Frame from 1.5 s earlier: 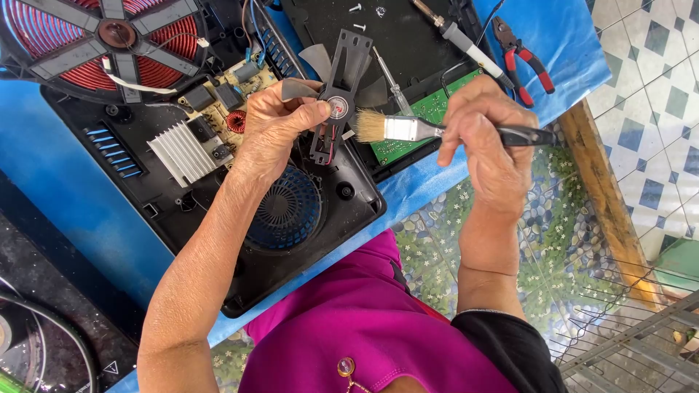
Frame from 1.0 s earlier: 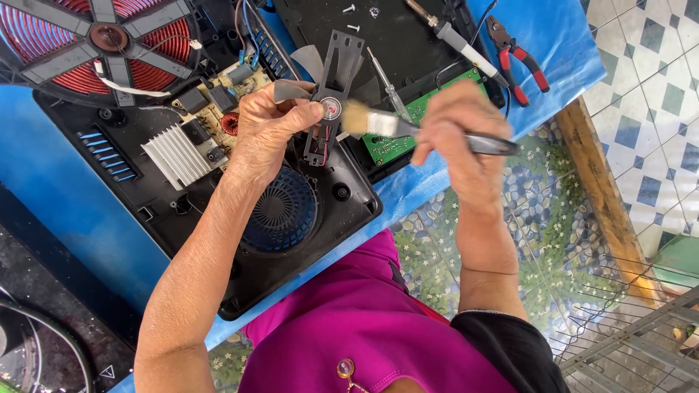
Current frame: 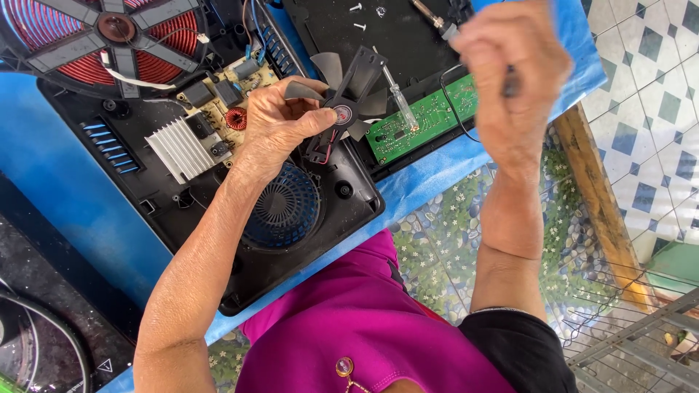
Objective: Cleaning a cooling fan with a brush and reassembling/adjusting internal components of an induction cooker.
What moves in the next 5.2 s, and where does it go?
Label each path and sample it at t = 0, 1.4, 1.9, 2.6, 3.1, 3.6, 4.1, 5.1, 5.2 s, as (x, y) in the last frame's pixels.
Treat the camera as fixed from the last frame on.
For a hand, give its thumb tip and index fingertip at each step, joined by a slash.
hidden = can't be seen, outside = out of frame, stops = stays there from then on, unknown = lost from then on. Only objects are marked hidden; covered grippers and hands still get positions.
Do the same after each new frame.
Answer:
black cooling fan with bracket: (343, 112) (371, 84) (354, 91) (344, 82) (352, 91) (354, 95) (350, 97) (360, 98) (359, 98)
paintbrush with black handle: (510, 81) (479, 33) (452, 33) (478, 79) (496, 59) (432, 63) (427, 76) (454, 69) (455, 69)
left hand: (334, 114)/(331, 97) (328, 116)/(306, 99) (319, 114)/(322, 119) (304, 102)/(310, 111) (311, 105)/(315, 114) (310, 102)/(315, 108) (300, 96)/(301, 101) (322, 105)/(316, 59) (323, 109)/(316, 61)
right hand: (484, 39)/(460, 42) (429, 35)/(425, 35) (404, 33)/(398, 33) (562, 26)/(509, 62) (537, 23)/(508, 54) (395, 63)/(382, 45) (391, 71)/(397, 74) (399, 72)/(408, 77) (398, 72)/(414, 70)

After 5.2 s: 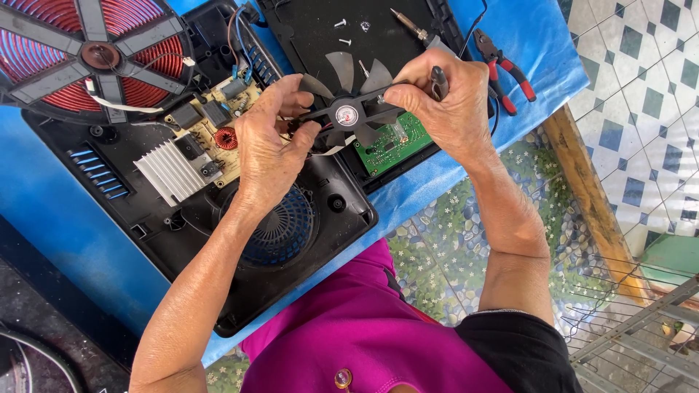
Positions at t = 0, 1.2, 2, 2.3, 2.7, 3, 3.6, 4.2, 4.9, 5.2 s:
black cooling fan with bracket: (346, 114) (344, 116) (328, 108) (328, 110) (329, 112) (326, 111) (340, 126) (334, 122) (331, 117) (328, 116)
paintbrush with black handle: (439, 83) (417, 49) (439, 112) (426, 117) (419, 115) (456, 111) (427, 94) (427, 100) (436, 122) (447, 115)
left hand: (312, 125)/(302, 79) (334, 133)/(322, 104) (320, 115)/(310, 98) (322, 116)/(311, 99) (321, 119)/(311, 104) (319, 117)/(310, 103) (333, 132)/(327, 115) (329, 126)/(318, 115) (325, 122)/(314, 110) (323, 121)/(313, 108)
right hand: (383, 88)/(399, 85) (360, 59)/(371, 60) (470, 96)/(457, 115) (445, 103)/(432, 114) (441, 99)/(428, 115) (491, 93)/(474, 119) (454, 73)/(444, 88) (449, 82)/(438, 99) (466, 100)/(452, 118) (466, 98)/(456, 118)

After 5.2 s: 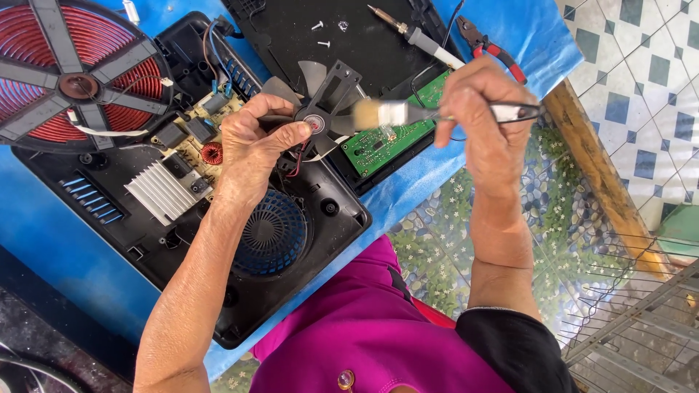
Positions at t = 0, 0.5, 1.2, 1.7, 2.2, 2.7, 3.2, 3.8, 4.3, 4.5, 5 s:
black cooling fan with bracket: (315, 122) (323, 136) (334, 139) (335, 140) (311, 116) (278, 97) (275, 106) (286, 116) (295, 140) (298, 145) (304, 139)
paintbrush with black handle: (431, 112) (411, 105) (425, 25) (378, 71) (416, 50) (442, 35) (389, 109) (437, 51) (354, 56) (328, 65) (301, 59)
left hand: (310, 128)/(299, 115) (317, 141)/(309, 127) (334, 141)/(319, 133) (334, 146)/(306, 89) (309, 125)/(285, 102) (271, 103)/(250, 96) (261, 110)/(244, 109) (268, 117)/(256, 118) (278, 126)/(275, 128) (278, 131)/(291, 103) (298, 137)/(295, 102)
right hand: (449, 94)/(440, 115) (432, 78)/(426, 96) (363, 47)/(379, 45) (314, 100)/(334, 86) unknown

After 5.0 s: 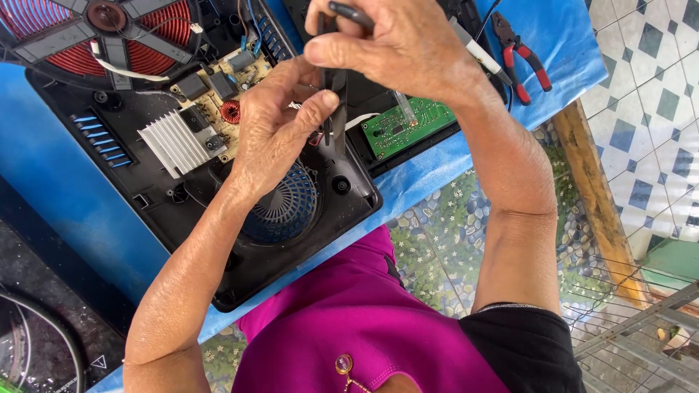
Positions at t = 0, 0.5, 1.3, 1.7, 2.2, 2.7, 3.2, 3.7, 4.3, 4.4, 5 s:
black cooling fan with bracket: (335, 100) (315, 103) (308, 119) (314, 114) (311, 110) (313, 108) (317, 113) (307, 114) (306, 109) (307, 108) (300, 115)
paintbrush with black handle: (347, 14) (350, 51) (354, 98) (367, 96) (361, 89) (354, 97) (353, 93) (340, 106) (340, 93) (340, 93) (342, 103)
left hand: (332, 97)/(330, 62) (293, 108)/(304, 78) (310, 137)/(299, 115) (317, 137)/(304, 117) (313, 130)/(296, 124) (317, 133)/(297, 105) (324, 134)/(300, 113) (309, 119)/(280, 126) (309, 118)/(282, 125) (309, 117)/(283, 123) (284, 106)/(284, 105)

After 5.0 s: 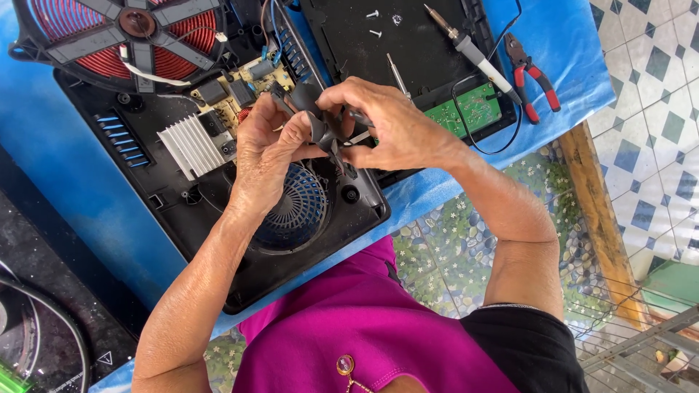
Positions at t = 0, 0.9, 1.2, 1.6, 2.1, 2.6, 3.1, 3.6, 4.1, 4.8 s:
black cooling fan with bracket: (319, 126) (314, 124) (313, 124) (311, 121) (308, 125) (286, 108) (289, 103) (296, 104) (294, 130) (295, 105)
paintbrush with black handle: (359, 117) (348, 168) (346, 159) (344, 153) (343, 153) (371, 118) (347, 133) (360, 141) (386, 112) (351, 144)
left hand: (304, 117)/(303, 115) (311, 124)/(301, 115) (308, 125)/(300, 116) (308, 124)/(298, 117) (300, 116)/(296, 110) (270, 115)/(271, 101) (282, 120)/(280, 104) (268, 120)/(267, 89) (277, 111)/(266, 112) (307, 133)/(295, 110)
right hand: (340, 158)/(318, 110) (321, 196)/(314, 110) (321, 158)/(310, 107) (325, 153)/(309, 104) (323, 167)/(306, 102) (338, 163)/(327, 99) (308, 123)/(308, 95) (315, 126)/(316, 99) (316, 148)/(299, 138) (311, 132)/(317, 103)

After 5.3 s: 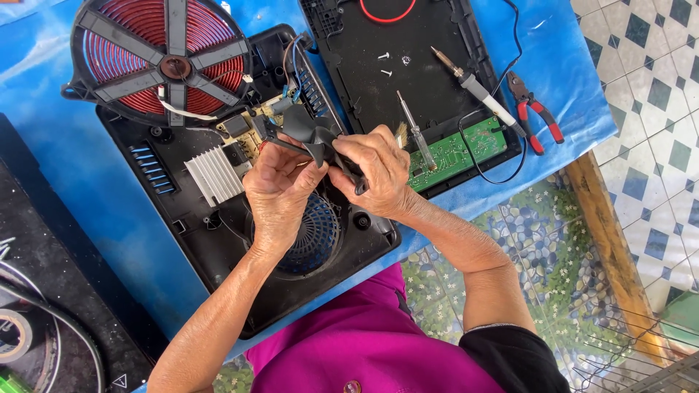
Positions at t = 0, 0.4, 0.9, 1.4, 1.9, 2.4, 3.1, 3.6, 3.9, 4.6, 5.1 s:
black cooling fan with bracket: (311, 138) (303, 127) (327, 144) (328, 147) (323, 148) (310, 137) (321, 147) (317, 148) (318, 147) (318, 146) (309, 148)
paintbrush with black handle: (358, 181) (409, 153) (378, 128) (375, 133) (372, 118) (362, 115) (372, 132) (361, 141) (365, 136) (356, 112) (400, 101)
left hand: (325, 163)/(307, 143) (320, 159)/(300, 135) (333, 166)/(312, 133) (330, 166)/(310, 131) (333, 172)/(309, 136) (311, 158)/(304, 135) (302, 166)/(301, 140) (313, 168)/(305, 143) (318, 170)/(307, 145) (321, 161)/(304, 135) (296, 157)/(300, 143)
right hand: (321, 166)/(333, 141) (322, 173)/(325, 139) (340, 158)/(330, 120) (333, 157)/(328, 126) (329, 145)/(324, 131) (320, 138)/(314, 123) (331, 152)/(332, 130) (326, 179)/(322, 138) (327, 176)/(322, 140) (319, 148)/(326, 143) (327, 162)/(303, 145)

